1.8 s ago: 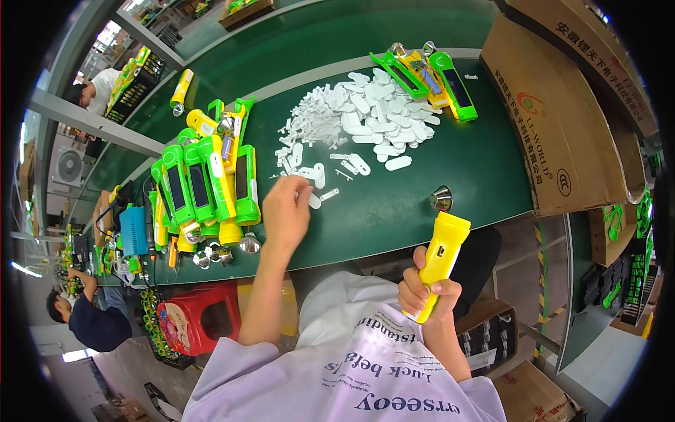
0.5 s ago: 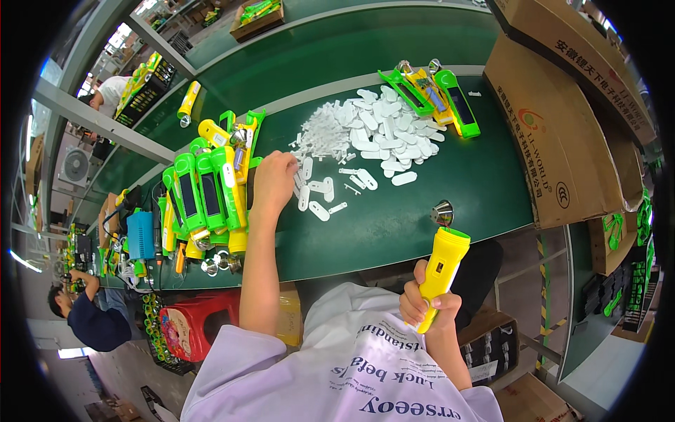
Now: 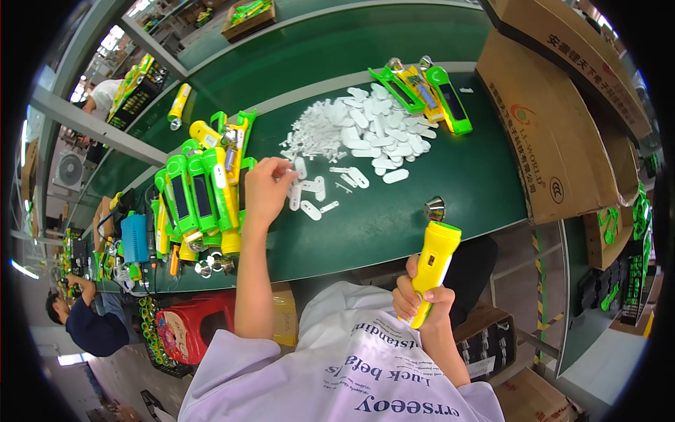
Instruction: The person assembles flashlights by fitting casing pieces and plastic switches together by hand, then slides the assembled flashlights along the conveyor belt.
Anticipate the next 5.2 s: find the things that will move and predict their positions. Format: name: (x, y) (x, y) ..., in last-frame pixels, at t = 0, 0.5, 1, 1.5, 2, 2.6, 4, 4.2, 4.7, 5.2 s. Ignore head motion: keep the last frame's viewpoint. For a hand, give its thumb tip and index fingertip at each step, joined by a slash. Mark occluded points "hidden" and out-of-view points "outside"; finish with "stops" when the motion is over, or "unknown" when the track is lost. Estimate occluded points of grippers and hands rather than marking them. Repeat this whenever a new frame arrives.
yellow and green flashlight: (432, 269) (424, 275) (420, 274) (420, 274) (414, 274) (412, 277) (410, 277) (409, 276) (390, 251) (255, 64)
small white plastic switch: (291, 171) (416, 275) (416, 270) (417, 270) hidden hidden hidden hidden hidden hidden
left hand: (290, 177)/(286, 170) (410, 277)/(413, 270) (413, 275)/(415, 267) (414, 274)/(409, 266) (405, 263)/(398, 258) (415, 255)/(425, 257) (411, 253)/(424, 258) (408, 254)/(415, 251) (372, 271)/(369, 232) (264, 72)/(251, 88)
right hand: (429, 298)/(413, 274) (425, 310)/(407, 284) (418, 310)/(400, 283) (415, 311)/(399, 286) (396, 300)/(392, 281) (392, 296)/(392, 277) (394, 298)/(389, 279) (394, 298)/(391, 283) (402, 261)/(402, 234) (416, 224)/(419, 216)

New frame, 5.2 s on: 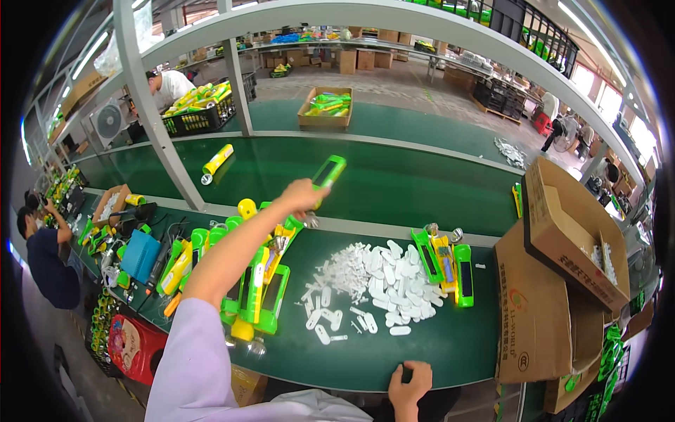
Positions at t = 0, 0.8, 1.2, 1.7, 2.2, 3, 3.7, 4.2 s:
yellow and green flashlight: (324, 179) (282, 169) stops
yellow and green flashlight: (211, 266) (211, 266) (211, 266) (211, 266) (188, 256) (213, 259) (216, 252) (201, 246)
left hand: (329, 193)/(310, 198) (286, 154)/(276, 137) (202, 226)/(191, 200) (227, 270)/(205, 263) (193, 255)/(188, 260) (225, 273)/(204, 261) (227, 261)/(209, 251) (213, 252)/(199, 243)

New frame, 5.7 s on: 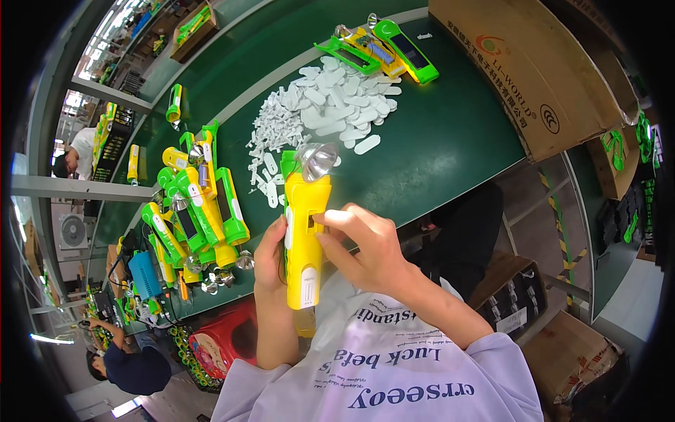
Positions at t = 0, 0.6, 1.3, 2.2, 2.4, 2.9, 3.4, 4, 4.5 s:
yellow and green flashlight: (304, 234) (301, 241) (306, 243) (302, 251) (302, 252) (306, 256) (299, 252) (160, 213) (158, 213)
left hand: (279, 217)/(305, 203) (277, 226)/(304, 206) (279, 227)/(311, 215) (275, 239)/(306, 216) (277, 243)/(306, 220) (283, 244)/(310, 231) (271, 242)/(302, 223) (165, 204)/(158, 212) (175, 219)/(170, 224)
right hand: (323, 237)/(324, 222) (331, 256)/(326, 231) (341, 257)/(327, 234) (333, 264)/(326, 236) (327, 269)/(323, 242) (321, 266)/(329, 254) (337, 257)/(349, 247) (386, 222)/(388, 217) (473, 210)/(475, 207)

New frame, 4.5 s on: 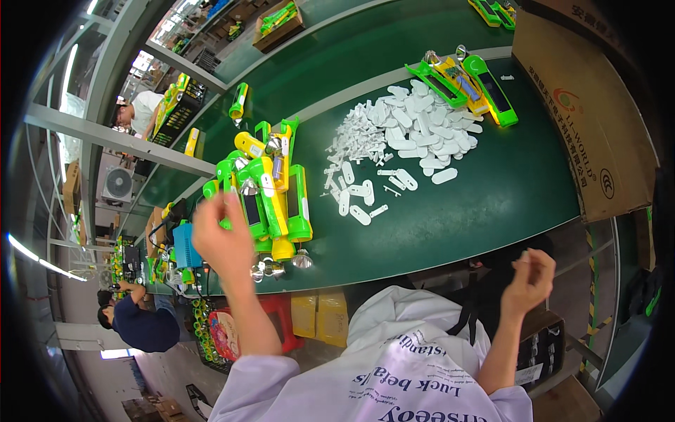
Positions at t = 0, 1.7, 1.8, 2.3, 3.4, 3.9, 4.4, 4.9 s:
left hand: (247, 203)/(239, 206) (457, 269)/(454, 266) (446, 262)/(443, 259) (435, 278)/(434, 278) (382, 293)/(380, 289) (221, 215)/(219, 215) (208, 179)/(203, 182) (458, 305)/(439, 303)
right hand: (527, 255)/(530, 253) (523, 325)/(520, 328) (517, 332)/(520, 332) (501, 323)/(518, 325) (456, 316)/(466, 303) (490, 336)/(499, 320) (524, 334)/(532, 312) (564, 279)/(567, 241)

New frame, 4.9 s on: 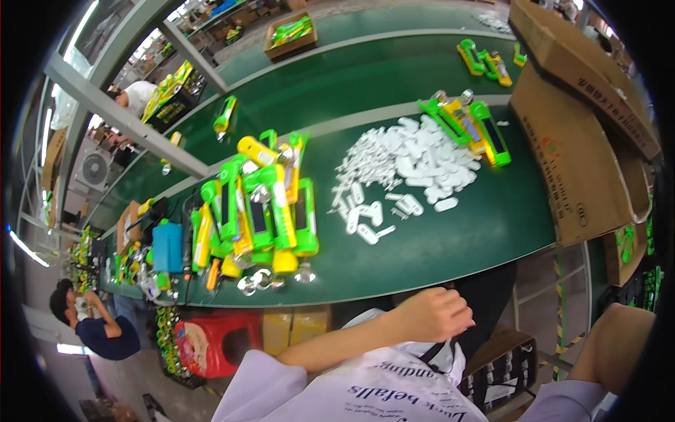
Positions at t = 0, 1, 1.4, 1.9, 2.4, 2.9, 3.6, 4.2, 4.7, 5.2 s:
green flashlight casing half: (470, 56) (470, 56) (470, 56) (470, 56) (463, 54) (470, 77) (475, 292) (466, 283) (464, 286) (457, 284)
yellow flashlight casing half with reflector: (466, 61) (466, 61) (466, 61) (466, 61) (464, 59) (485, 86) (476, 295) (469, 289) stops
left hand: (466, 318)/(452, 317) (495, 294)/(484, 292) (515, 208)/(509, 212) (466, 64)/(443, 52) (463, 68)/(455, 57) (449, 107)/(442, 74) (435, 315)/(449, 272) (434, 302)/(443, 267) (436, 309)/(445, 274) (434, 308)/(440, 273)
right hand: (555, 290)/(555, 263) (623, 244)/(617, 200) unknown

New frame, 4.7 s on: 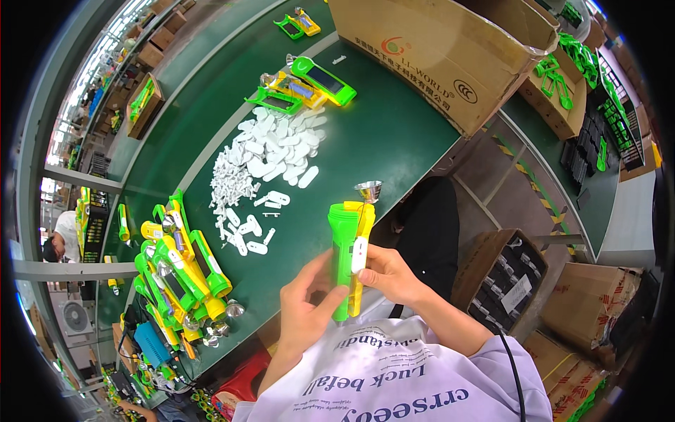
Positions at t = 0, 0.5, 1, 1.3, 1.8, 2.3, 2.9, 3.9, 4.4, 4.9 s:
green flashlight casing half: (343, 257) (336, 259) (340, 257) (345, 259) (344, 259) (327, 270) (327, 260) (342, 259) stops
left hand: (343, 289)/(330, 251) (341, 289)/(328, 252) (345, 290)/(330, 255) (351, 293)/(335, 259) (349, 298)/(334, 266) (325, 297)/(319, 263) (327, 288)/(322, 256) (343, 288)/(330, 255) (347, 288)/(333, 256) (348, 288)/(334, 259)
right hand: (357, 272)/(340, 252) (356, 273)/(341, 249) (354, 274)/(339, 250) (352, 276)/(338, 251) (351, 286)/(342, 237) (364, 272)/(344, 239) (363, 274)/(343, 243) (349, 271)/(344, 233) (352, 267)/(344, 232) (351, 263)/(347, 227)

